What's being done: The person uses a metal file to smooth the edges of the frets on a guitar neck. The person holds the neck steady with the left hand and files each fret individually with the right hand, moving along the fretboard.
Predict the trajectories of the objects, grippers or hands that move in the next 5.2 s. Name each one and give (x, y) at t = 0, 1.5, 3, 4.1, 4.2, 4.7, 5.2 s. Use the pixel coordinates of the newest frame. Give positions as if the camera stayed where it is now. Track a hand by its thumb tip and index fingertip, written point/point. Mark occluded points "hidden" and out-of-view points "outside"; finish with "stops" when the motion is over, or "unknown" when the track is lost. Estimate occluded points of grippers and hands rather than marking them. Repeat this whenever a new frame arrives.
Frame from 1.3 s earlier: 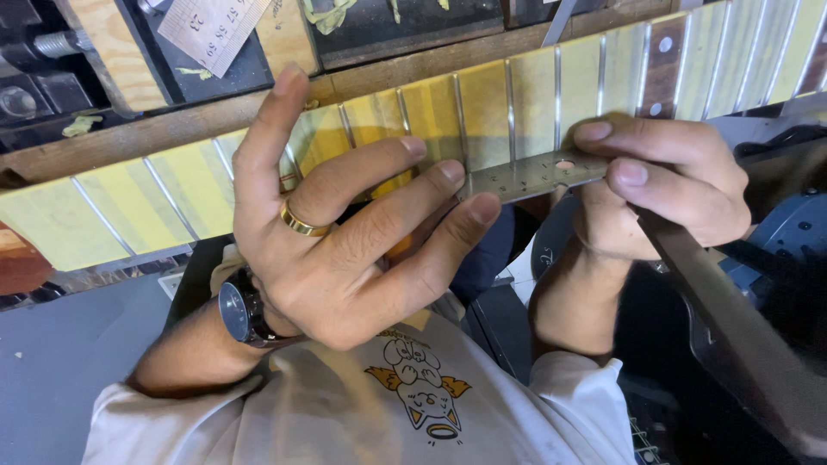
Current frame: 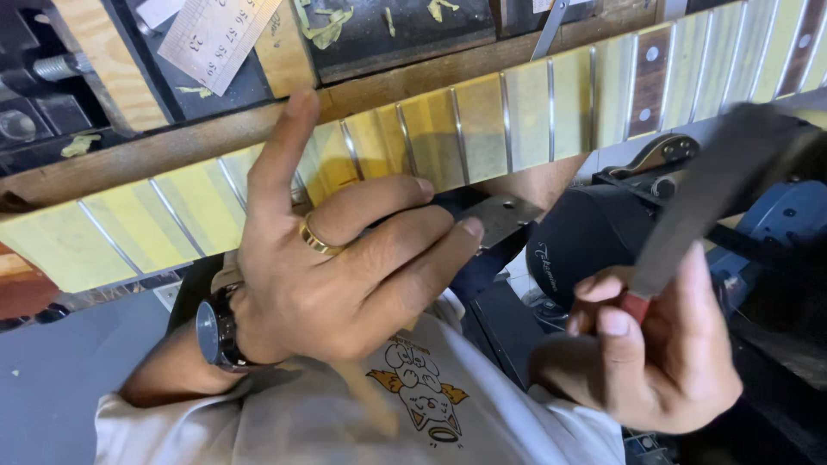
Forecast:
metal file with red handle: (678, 232) (741, 341) (693, 290) (556, 247) (539, 241) (525, 191) (741, 300)
small flat metal fret gauge with holes: (485, 222) (498, 221) (531, 178) (495, 211) (494, 210) (494, 225) (494, 241)
left hand: (449, 232)/(462, 224) (485, 281)/(481, 237) (504, 206)/(486, 197) (484, 242)/(457, 222) (482, 228)/(461, 224) (481, 231)/(453, 225) (465, 229)/(458, 250)
right hand: (616, 313)/(690, 237) (573, 264)/(612, 251) (590, 181)/(605, 173) (543, 310)/(590, 266) (529, 307)/(567, 259) (526, 264)/(543, 228) (641, 292)/(684, 276)

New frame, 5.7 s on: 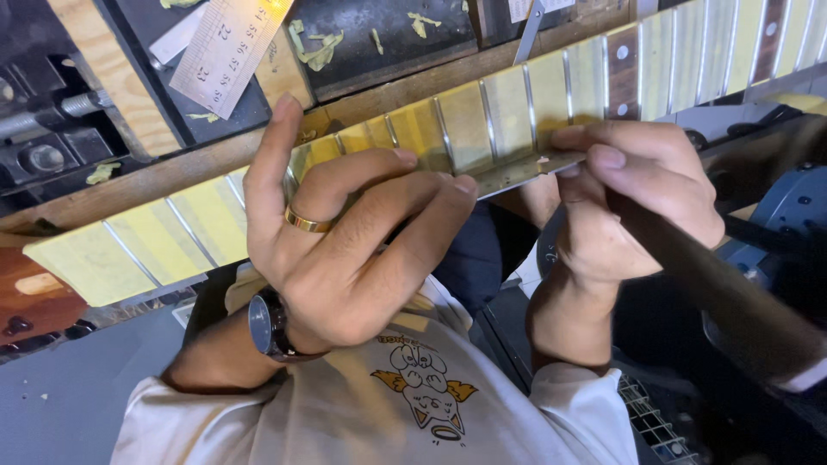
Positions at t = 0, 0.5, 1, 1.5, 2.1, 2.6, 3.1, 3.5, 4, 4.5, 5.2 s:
metal file with red handle: (691, 265) (670, 278) (662, 273) (660, 284) (667, 281) (614, 232) (521, 254) (727, 262) (704, 241) (679, 257) (627, 271)
small flat metal fret gauge with holes: (519, 173) (510, 174) (512, 176) (512, 179) (510, 177) (473, 229) (473, 216) (469, 228) (510, 176) (513, 173) (467, 187)
left hand: (445, 184)/(467, 185) (457, 193)/(481, 186) (472, 193)/(474, 192) (464, 210)/(477, 199) (472, 208)/(472, 196) (440, 230)/(441, 244) (463, 234)/(439, 236) (427, 212)/(443, 242) (454, 191)/(470, 199) (478, 203)/(463, 203) (415, 209)/(419, 207)
right hand: (554, 144)/(600, 164) (563, 167)/(582, 168) (568, 172)/(583, 167) (568, 173)/(581, 173) (567, 170)/(585, 171) (577, 304)/(638, 237) (520, 307)/(535, 282) (617, 278)/(667, 248) (563, 169)/(589, 163) (572, 159)/(586, 168) (521, 150)/(540, 180)

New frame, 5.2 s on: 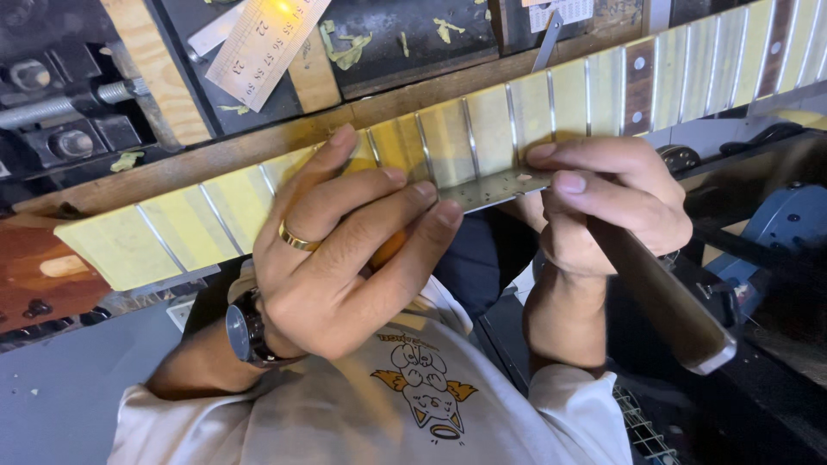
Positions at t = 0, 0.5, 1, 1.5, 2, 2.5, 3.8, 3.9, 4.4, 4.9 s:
metal file with red handle: (642, 274) (622, 285) (622, 258) (694, 262) (667, 261) (649, 239) (597, 209) (597, 201) (591, 193) (579, 171)
small flat metal fret gauge with holes: (492, 190) (490, 194) (486, 181) (531, 185) (532, 180) (535, 158) (532, 117) (534, 100) (529, 82) (528, 56)
left hand: (443, 209)/(450, 207) (440, 224)/(442, 218) (437, 201)/(439, 197) (466, 210)/(493, 201) (480, 193)/(495, 196) (482, 176)/(494, 177) (470, 145)/(493, 138) (464, 129)/(488, 117) (485, 87)/(481, 114) (487, 46)/(479, 82)
right hand: (542, 158)/(561, 186) (544, 197)/(552, 187) (543, 152)/(555, 172) (586, 158)/(604, 175) (581, 144)/(595, 172) (586, 133)/(597, 155) (573, 119)/(599, 109) (591, 112)/(601, 99) (582, 104)/(600, 86) (568, 68)/(607, 40)

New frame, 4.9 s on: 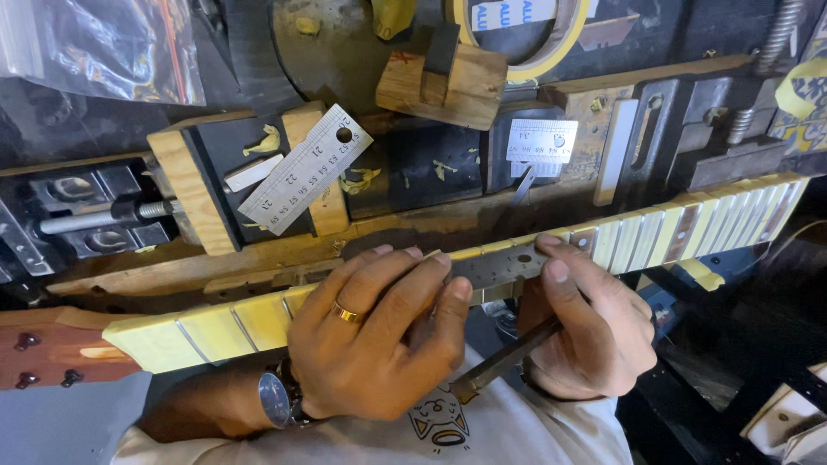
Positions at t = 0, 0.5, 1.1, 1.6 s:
metal file with red handle: (519, 349) (515, 343) (475, 357) (468, 359)
small flat metal fret gauge with holes: (495, 267) (491, 268) (448, 283) (444, 279)
left hand: (464, 286)/(456, 301) (459, 292)/(450, 304) (405, 306)/(405, 311) (403, 302)/(400, 313)
right hand: (527, 253)/(553, 260) (543, 269)/(550, 259) (505, 276)/(503, 275) (484, 291)/(503, 271)

